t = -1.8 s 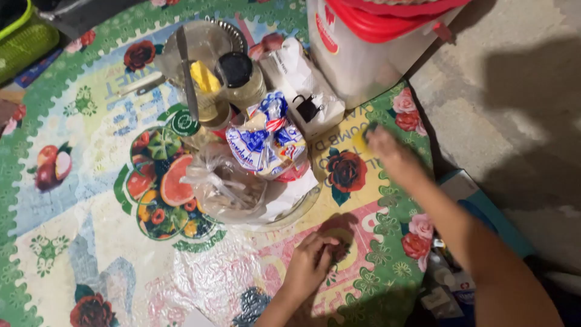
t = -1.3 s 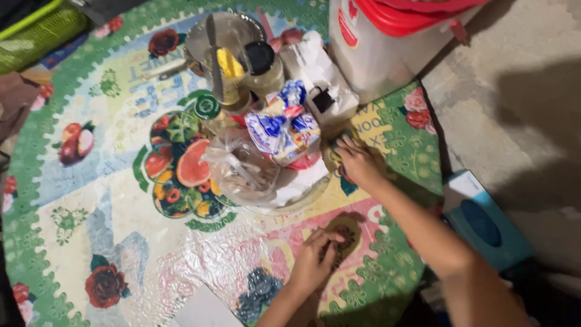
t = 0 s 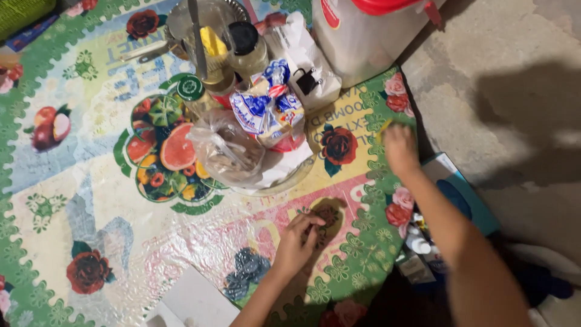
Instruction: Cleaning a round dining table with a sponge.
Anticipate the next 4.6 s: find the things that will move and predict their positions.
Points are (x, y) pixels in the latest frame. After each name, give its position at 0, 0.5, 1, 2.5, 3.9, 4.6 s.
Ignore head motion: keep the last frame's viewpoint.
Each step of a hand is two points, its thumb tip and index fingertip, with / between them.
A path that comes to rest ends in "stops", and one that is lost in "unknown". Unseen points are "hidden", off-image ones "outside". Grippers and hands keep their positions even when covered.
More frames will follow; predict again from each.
yellow and green sponge: (389, 130) (369, 195) (334, 254) (333, 223) (425, 103) (399, 179)
left hand: (315, 229)/(320, 222) (303, 237)/(309, 231) (300, 246)/(305, 240) (273, 267)/(278, 261) (324, 232)/(328, 225) (304, 233)/(310, 227)
right hand: (386, 141)/(385, 137) (367, 212)/(366, 209) (330, 280)/(324, 275) (333, 239)/(327, 233) (427, 104)/(430, 96) (401, 197)/(394, 191)

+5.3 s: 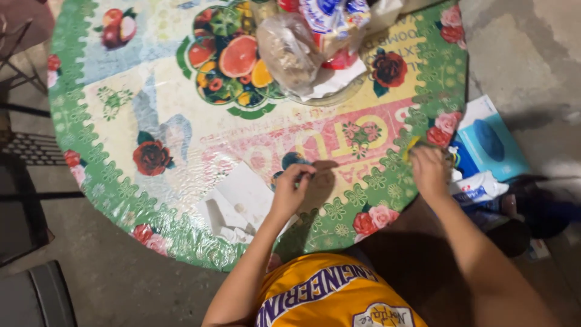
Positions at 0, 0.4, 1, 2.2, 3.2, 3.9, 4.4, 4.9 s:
yellow and green sponge: (414, 148) (328, 189) (315, 145) (299, 183) (302, 167) (290, 212) (276, 170) (324, 191)
white paper towel: (241, 204) (241, 204) (250, 222) (420, 138) (379, 133) stops
left hand: (307, 174)/(311, 168) (288, 187)/(290, 177) (246, 242)/(247, 221) (324, 196)/(333, 174) (299, 186)/(304, 174) (279, 227)/(287, 222) (271, 177)/(274, 168) (316, 202)/(319, 197)
right hand: (413, 157)/(411, 152) (335, 206)/(329, 204) (311, 158)/(304, 158) (439, 149)/(444, 142) (397, 168)/(414, 152) (383, 198)/(393, 185) (359, 195)/(364, 184) (351, 191)/(352, 179)

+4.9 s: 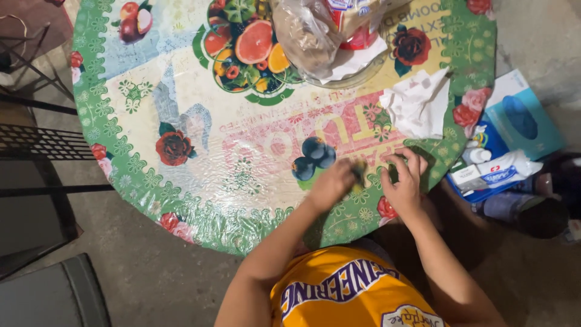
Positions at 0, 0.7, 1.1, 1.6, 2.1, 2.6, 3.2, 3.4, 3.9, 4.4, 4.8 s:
yellow and green sponge: (356, 173) (363, 124) (329, 101) (293, 128) (273, 129) (354, 154) (271, 206) (325, 194) (332, 217) (282, 225) (337, 190)
left hand: (347, 184)/(350, 179) (362, 137)/(363, 125) (331, 113)/(331, 103) (295, 138)/(293, 133) (272, 140)/(271, 130) (347, 164)/(350, 159) (270, 222)/(271, 217) (319, 208)/(322, 199) (325, 233)/(333, 224) (282, 240)/(284, 233) (338, 201)/(340, 196)
right hand: (384, 170)/(385, 158) (383, 166)/(386, 153) (384, 168)/(385, 157) (379, 167)/(381, 156) (366, 167)/(368, 156) (368, 168)/(370, 157) (366, 175)/(368, 165) (360, 179)/(362, 169) (360, 187)/(359, 178) (373, 190)/(372, 181) (375, 194)/(375, 184)

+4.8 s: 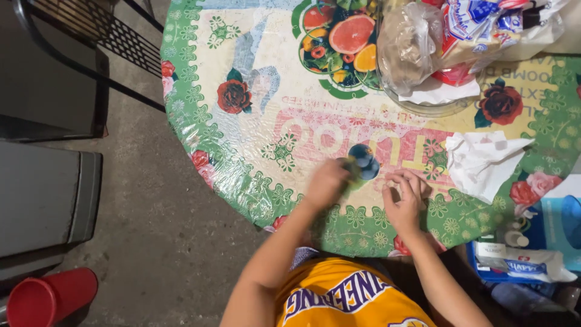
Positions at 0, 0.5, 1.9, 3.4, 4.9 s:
yellow and green sponge: (350, 170) (307, 205) (261, 148) (242, 130) (251, 134)
left hand: (346, 180)/(349, 177) (301, 215)/(309, 208) (264, 163)/(266, 158) (236, 143)/(240, 140) (241, 145)/(245, 143)
right hand: (384, 187)/(388, 178) (384, 187)/(389, 179) (353, 193)/(358, 186) (310, 147)/(313, 139) (265, 126)/(269, 120)

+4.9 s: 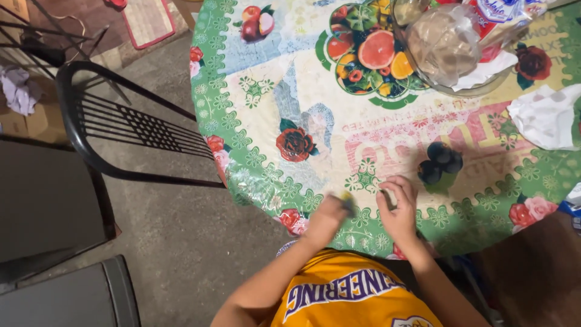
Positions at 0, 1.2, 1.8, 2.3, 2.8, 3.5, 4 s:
yellow and green sponge: (347, 203) (273, 136) (356, 146) (346, 187) (348, 186) (319, 184) (331, 162)
left hand: (341, 218)/(345, 215) (271, 144)/(272, 141) (348, 151)/(353, 151) (337, 194)/(342, 184) (289, 165)/(292, 161) (300, 171)/(304, 166) (304, 176)/(308, 171)
right hand: (378, 194)/(382, 187) (393, 201)/(397, 196) (388, 199)/(394, 193) (340, 204)/(354, 181) (353, 200)/(356, 188) (326, 199)/(324, 182) (335, 175)/(334, 177)

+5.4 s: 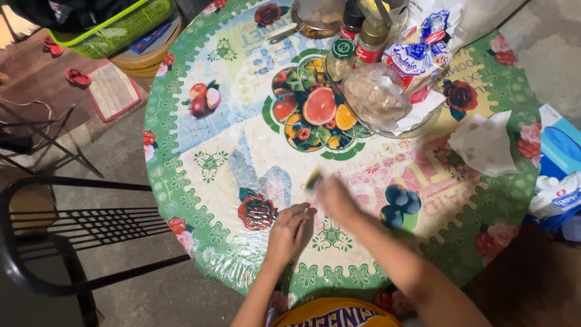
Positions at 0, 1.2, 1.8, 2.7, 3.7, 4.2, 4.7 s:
yellow and green sponge: (314, 181) (376, 185) (296, 241) (247, 214) (205, 170) (196, 181) (167, 157)
left hand: (304, 223)/(305, 216) (275, 211)/(275, 205) (239, 247)/(237, 240) (149, 233)/(151, 227) (62, 174)/(60, 162) (114, 120)/(116, 113) (119, 118)/(127, 106)
right hand: (320, 188)/(322, 194) (387, 195)/(383, 192) (308, 252)/(301, 244) (256, 229)/(254, 218) (206, 185)/(205, 175) (201, 186)/(204, 183) (170, 170)/(168, 161)

